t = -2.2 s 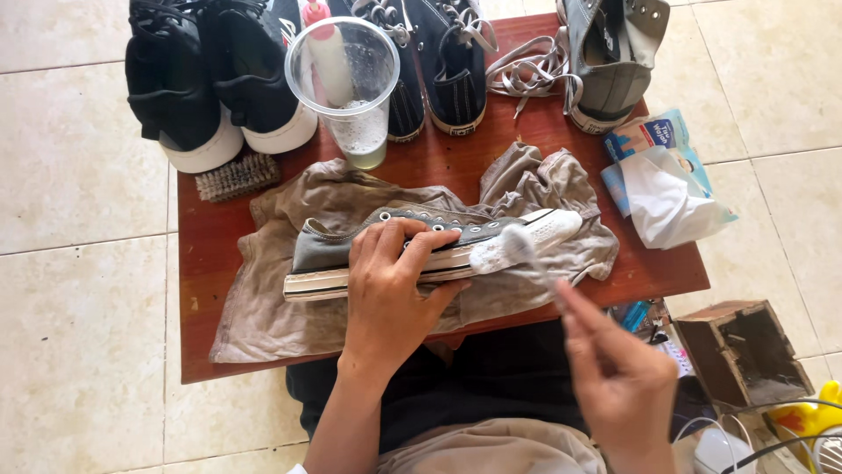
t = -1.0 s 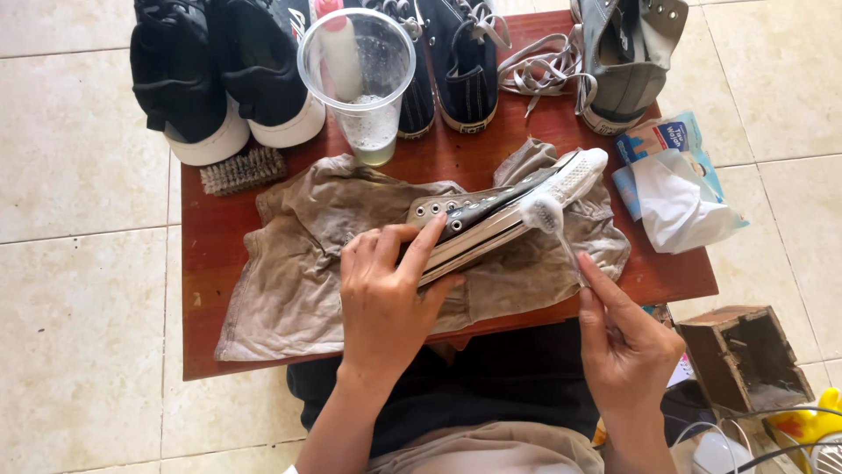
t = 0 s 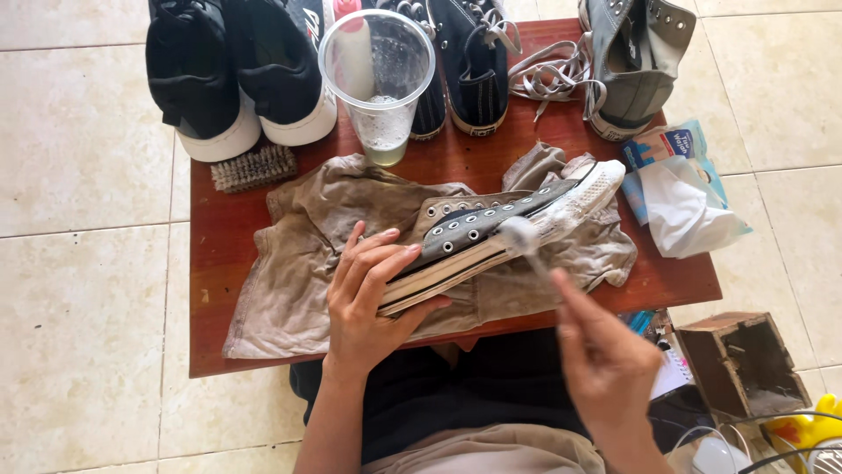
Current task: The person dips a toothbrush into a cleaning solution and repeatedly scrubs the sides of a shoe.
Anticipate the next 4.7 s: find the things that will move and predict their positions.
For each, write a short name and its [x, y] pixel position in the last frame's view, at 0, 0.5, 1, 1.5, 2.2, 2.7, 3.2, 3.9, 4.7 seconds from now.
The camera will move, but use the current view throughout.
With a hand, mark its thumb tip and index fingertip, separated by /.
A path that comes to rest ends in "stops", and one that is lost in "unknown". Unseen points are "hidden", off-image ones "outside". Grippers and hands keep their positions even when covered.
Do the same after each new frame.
clear toothbrush: [543, 270] [569, 263] [609, 243] [610, 247] [628, 226] [587, 251] [626, 224] [601, 246] [626, 227]
right hand: [566, 314]/[564, 278] [582, 310]/[584, 276] [625, 288]/[629, 258] [631, 292]/[629, 259] [644, 268]/[644, 238] [608, 295]/[607, 261] [642, 270]/[646, 240] [615, 294]/[617, 260] [643, 274]/[645, 243]

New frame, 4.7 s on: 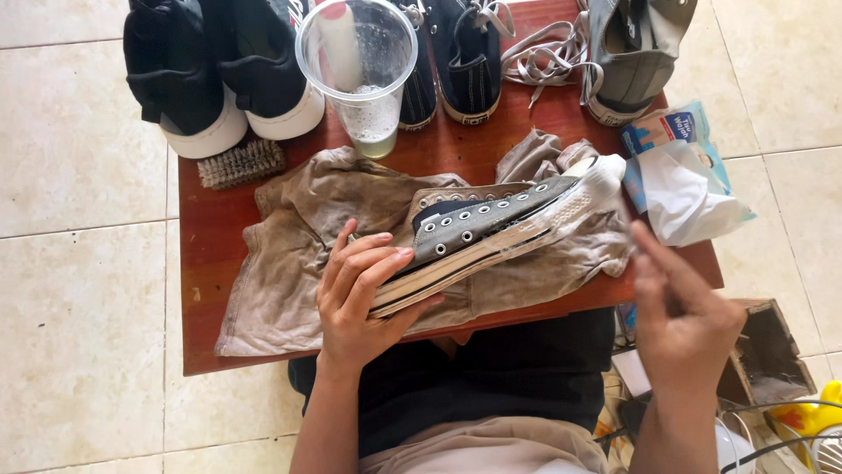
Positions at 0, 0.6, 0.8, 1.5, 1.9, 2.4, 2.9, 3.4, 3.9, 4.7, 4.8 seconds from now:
clear toothbrush: [626, 213] [602, 233] [592, 242] [533, 268] [551, 263] [554, 254] [537, 259] [490, 279] [530, 259] [481, 284] [523, 260]
right hand: [644, 261]/[645, 229] [629, 280]/[626, 247] [613, 292]/[615, 255] [558, 309]/[552, 278] [572, 305]/[573, 269] [572, 304]/[577, 269] [560, 299]/[559, 267] [514, 316]/[506, 285] [549, 297]/[547, 269] [506, 316]/[498, 288] [542, 295]/[540, 267]

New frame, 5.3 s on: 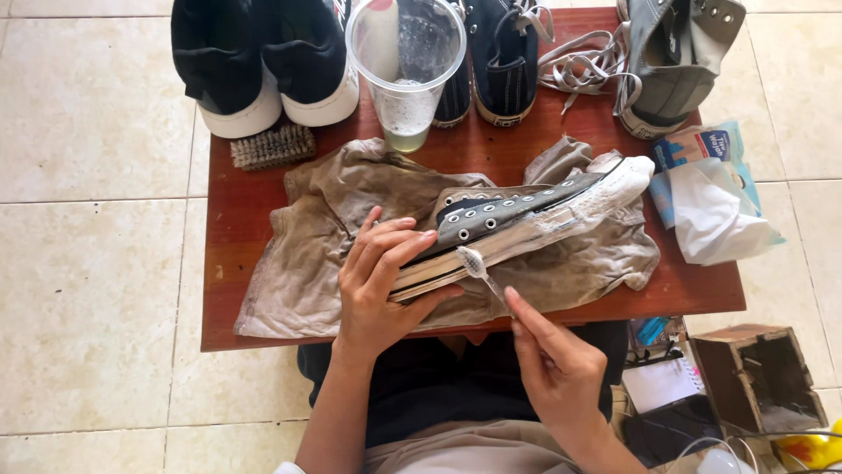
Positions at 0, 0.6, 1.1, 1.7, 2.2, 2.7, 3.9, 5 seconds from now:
grey canvas sneaker: [505, 225] [506, 225] [506, 227] [505, 225] [506, 225] [507, 224] [507, 225] [540, 210]
clear toothbrush: [496, 288] [492, 293] [549, 266] [552, 263] [494, 289] [539, 266] [531, 271] [564, 260]
left hand: [463, 287]/[430, 237] [462, 288]/[431, 238] [462, 287]/[431, 239] [461, 288]/[430, 238] [463, 287]/[430, 237] [463, 288]/[431, 238] [462, 288]/[431, 238] [492, 291]/[469, 247]
right hand: [519, 325]/[514, 296] [514, 327]/[508, 297] [564, 305]/[567, 277] [566, 301]/[567, 277] [516, 326]/[511, 297] [554, 306]/[557, 278] [547, 311]/[550, 282] [579, 286]/[576, 261]

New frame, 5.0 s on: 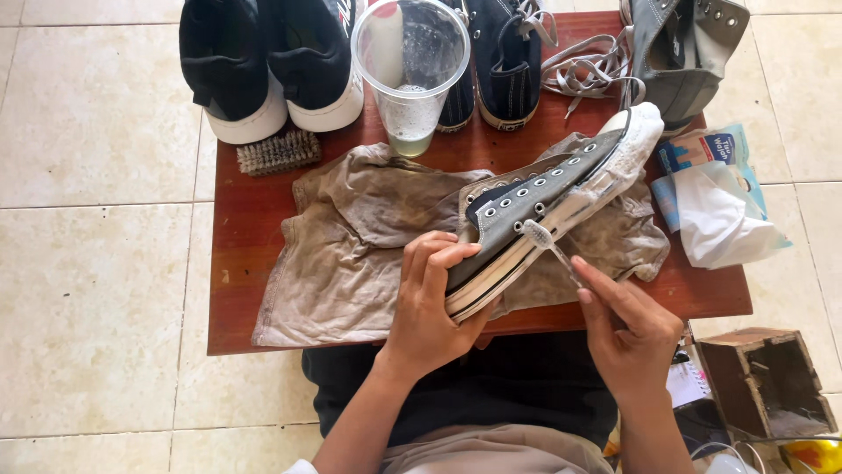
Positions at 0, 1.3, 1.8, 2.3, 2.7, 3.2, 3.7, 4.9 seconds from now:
grey canvas sneaker: [543, 212] [545, 213] [544, 213] [545, 215] [543, 214] [545, 215] [544, 195] [540, 191]
clear toothbrush: [567, 262] [517, 304] [554, 275] [519, 307] [556, 278] [523, 305] [557, 222] [431, 51]
left hand: [496, 293]/[473, 249] [490, 301]/[468, 252] [488, 300]/[466, 252] [491, 302]/[466, 254] [487, 299]/[466, 251] [489, 301]/[472, 247] [478, 269]/[466, 213] [483, 264]/[453, 206]
right hand: [582, 288]/[580, 263] [545, 320]/[536, 298] [569, 305]/[570, 279] [541, 328]/[534, 304] [570, 307]/[572, 281] [540, 331]/[534, 301] [581, 259]/[585, 227] [418, 58]/[416, 55]

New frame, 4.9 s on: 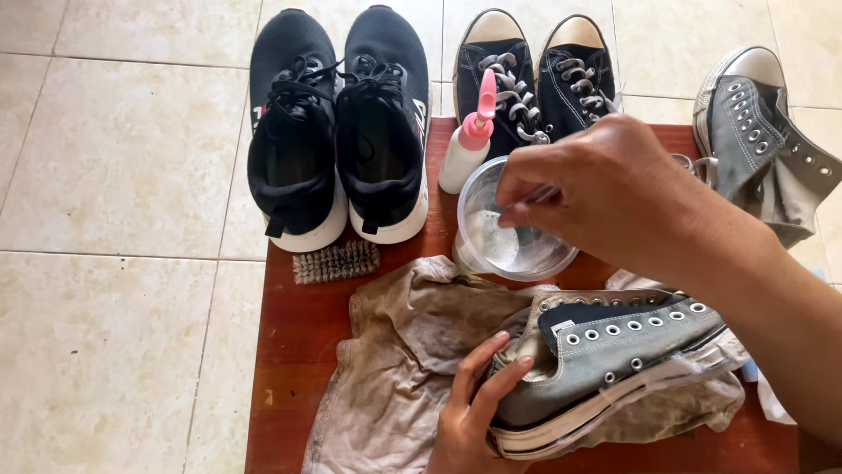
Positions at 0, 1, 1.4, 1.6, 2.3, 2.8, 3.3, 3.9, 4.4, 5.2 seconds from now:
grey canvas sneaker: [629, 369] [604, 385] [623, 367] [625, 362] [627, 365] [627, 365] [628, 364] [632, 370] stops
clear toothbrush: [524, 208] [605, 231] [635, 402] [612, 411] [596, 422] [602, 416] [629, 399] [610, 414] [596, 434] [558, 473]
left hand: [558, 438]/[527, 364] [554, 438]/[518, 363] [549, 432]/[508, 357] [547, 429]/[508, 354] [547, 431]/[510, 358] [547, 432]/[512, 360] [546, 433]/[510, 360] [549, 433]/[511, 363] [539, 439]/[513, 371] [554, 449]/[510, 367]
right hand: [508, 213]/[505, 209] [682, 274]/[661, 247] [681, 418]/[670, 393] [646, 431]/[633, 414] [616, 457]/[616, 430] [615, 453]/[622, 430] [648, 436]/[649, 412] [640, 454]/[630, 426] [628, 473]/[617, 447] outside

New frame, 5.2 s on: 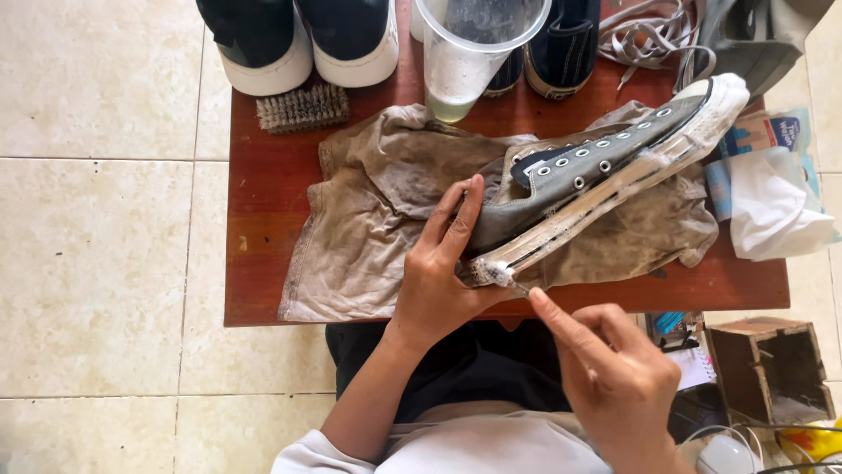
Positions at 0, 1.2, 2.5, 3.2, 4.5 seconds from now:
clear toothbrush: [524, 290] [528, 282] [554, 261] [509, 289] [542, 265]
left hand: [522, 277]/[475, 185] [530, 283]/[464, 181] [513, 263]/[463, 181] [524, 275]/[465, 184] [513, 261]/[465, 178]
right hand: [563, 319]/[540, 294] [575, 306]/[554, 289] [595, 290]/[577, 265] [559, 315]/[524, 287] [599, 262]/[564, 251]

